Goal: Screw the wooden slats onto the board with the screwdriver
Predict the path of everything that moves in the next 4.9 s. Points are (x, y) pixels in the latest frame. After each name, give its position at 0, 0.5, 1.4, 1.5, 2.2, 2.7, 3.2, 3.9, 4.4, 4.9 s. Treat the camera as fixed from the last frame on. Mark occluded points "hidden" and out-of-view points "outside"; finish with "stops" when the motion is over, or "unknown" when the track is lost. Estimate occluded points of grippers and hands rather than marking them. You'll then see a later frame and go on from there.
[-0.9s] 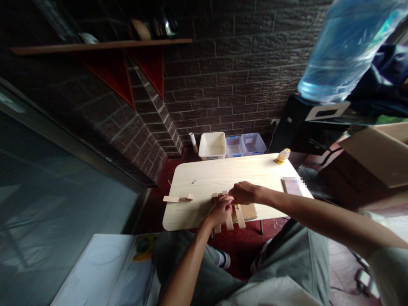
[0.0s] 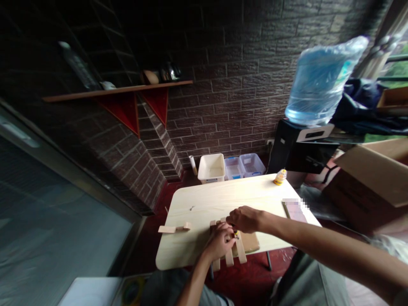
small yellow-handled screwdriver: (235, 232) (235, 232) (235, 233) (235, 234) (235, 233) (234, 233) (234, 232) (233, 228) (235, 231) (233, 224)

